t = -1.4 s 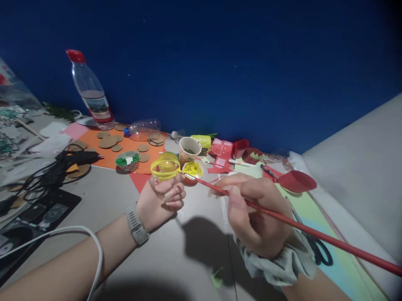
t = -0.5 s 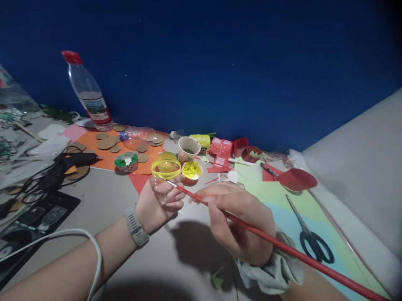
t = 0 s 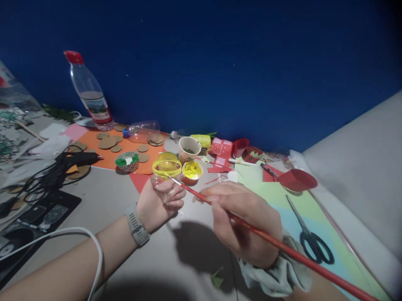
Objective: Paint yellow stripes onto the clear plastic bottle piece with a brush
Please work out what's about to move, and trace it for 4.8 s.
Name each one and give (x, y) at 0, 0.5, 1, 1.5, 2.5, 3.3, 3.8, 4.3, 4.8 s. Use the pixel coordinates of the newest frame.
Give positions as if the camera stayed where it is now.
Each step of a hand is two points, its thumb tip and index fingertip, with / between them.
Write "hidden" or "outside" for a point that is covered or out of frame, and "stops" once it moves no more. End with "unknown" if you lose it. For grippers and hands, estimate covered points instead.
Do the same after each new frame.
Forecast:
clear plastic bottle piece with yellow rim: (167, 176) (162, 176) (162, 178) (162, 179) (167, 184) (165, 189) (167, 188) (169, 190) (172, 195)
long red paintbrush: (267, 237) (278, 223) (286, 214) (286, 183) (294, 168) (284, 151) (255, 157) stops
left hand: (170, 175)/(171, 181) (174, 183)/(170, 183) (171, 178)/(180, 180) (172, 179)/(172, 187) (171, 174)/(187, 187) (173, 176)/(185, 192) (174, 177)/(189, 193) (176, 177)/(192, 197) (176, 179)/(195, 202)
right hand: (213, 206)/(211, 210) (218, 200)/(220, 201) (228, 190)/(228, 190) (231, 172)/(229, 181) (247, 154)/(245, 161) (249, 147)/(250, 164) (235, 151)/(237, 163) (239, 148)/(239, 160) (239, 147)/(239, 161)

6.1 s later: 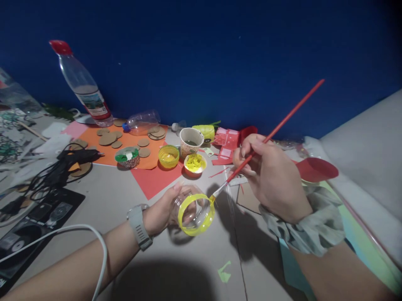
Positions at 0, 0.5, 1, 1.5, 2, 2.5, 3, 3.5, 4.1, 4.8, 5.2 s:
clear plastic bottle piece with yellow rim: (193, 212) (196, 215) (198, 218) (197, 202) (201, 193) (198, 191) (194, 186) (193, 185) (191, 188) (188, 188) (186, 186)
long red paintbrush: (264, 142) (271, 140) (277, 141) (304, 145) (321, 164) (351, 196) (328, 207) (314, 213) (304, 211) (293, 223) (290, 226)
left hand: (183, 180)/(202, 202) (189, 185)/(199, 201) (190, 187)/(202, 205) (186, 196)/(197, 183) (195, 210)/(189, 174) (194, 201)/(189, 174) (190, 191)/(185, 173) (188, 186)/(185, 176) (187, 181)/(186, 179) (179, 173)/(179, 187) (176, 171)/(178, 186)
right hand: (248, 136)/(249, 152) (250, 140)/(249, 155) (253, 140)/(251, 159) (286, 132)/(291, 151) unknown

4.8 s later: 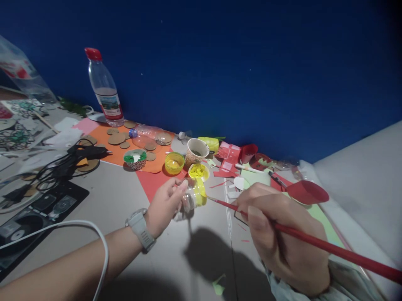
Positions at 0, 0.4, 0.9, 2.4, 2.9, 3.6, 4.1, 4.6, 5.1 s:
clear plastic bottle piece with yellow rim: (193, 195) (192, 193) (191, 192) (184, 182) (180, 180) (170, 186) (171, 188) (173, 193) (178, 198)
long red paintbrush: (295, 234) (293, 236) (292, 240) (258, 246) (276, 224) (297, 196) (292, 192) (306, 198) (306, 199)
left hand: (187, 180)/(185, 193) (184, 178)/(184, 192) (181, 178)/(185, 190) (177, 174)/(194, 189) (180, 177)/(194, 188) (179, 179)/(186, 195) (180, 179)/(185, 198) (181, 179)/(187, 205) (183, 178)/(192, 207)
right hand: (243, 207)/(248, 224) (240, 208)/(244, 225) (239, 212)/(242, 227) (226, 228)/(237, 235) unknown

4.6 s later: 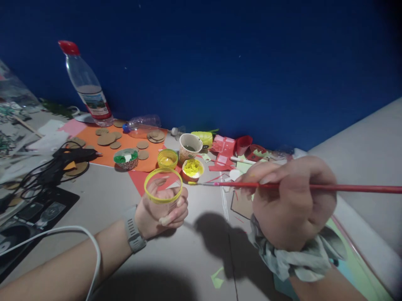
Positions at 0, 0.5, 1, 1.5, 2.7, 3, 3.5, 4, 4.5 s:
clear plastic bottle piece with yellow rim: (164, 191) (169, 196) (190, 188) (188, 173) stops
long red paintbrush: (295, 187) (295, 188) (306, 178) (299, 210) (299, 212) (297, 216) (285, 232) (287, 223) (287, 231)
left hand: (173, 177)/(178, 203) (174, 176)/(183, 204) (175, 175)/(192, 186) (184, 181)/(188, 178) (181, 179)/(194, 181) (178, 178)/(191, 181) (178, 178)/(187, 184) (177, 178)/(185, 188) (181, 180)/(189, 186)
right hand: (284, 166)/(276, 186) (282, 169)/(271, 186) (327, 149)/(312, 183) (248, 197)/(256, 196) (239, 189)/(243, 196) (236, 193)/(241, 200) (232, 201)/(230, 214) (235, 196)/(237, 208) (244, 210)/(237, 208)

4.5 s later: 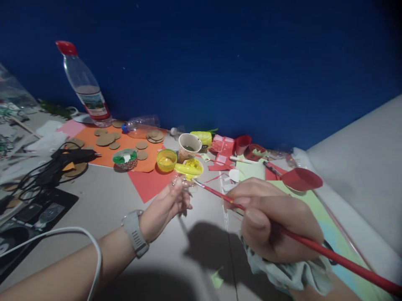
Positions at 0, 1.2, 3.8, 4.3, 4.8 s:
clear plastic bottle piece with yellow rim: (187, 176) (188, 177) (191, 194) (190, 182) (189, 180)
long red paintbrush: (286, 232) (291, 221) hidden hidden (272, 245)
right hand: (243, 211)/(236, 209) (234, 195)/(238, 206) unknown

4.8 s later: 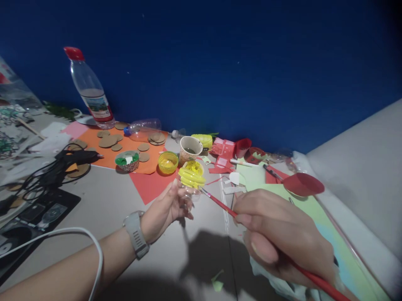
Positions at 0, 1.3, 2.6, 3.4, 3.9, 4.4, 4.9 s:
long red paintbrush: (271, 244) (274, 240) hidden (281, 237) (276, 240) (284, 240) (278, 239)
left hand: (177, 179)/(189, 186) (175, 176)/(193, 189) (170, 172)/(187, 187) (173, 175)/(187, 189) (173, 175)/(189, 190) (172, 173)/(193, 187) (177, 179)/(185, 186)
right hand: (247, 238)/(238, 228) (233, 219)/(233, 220) unknown

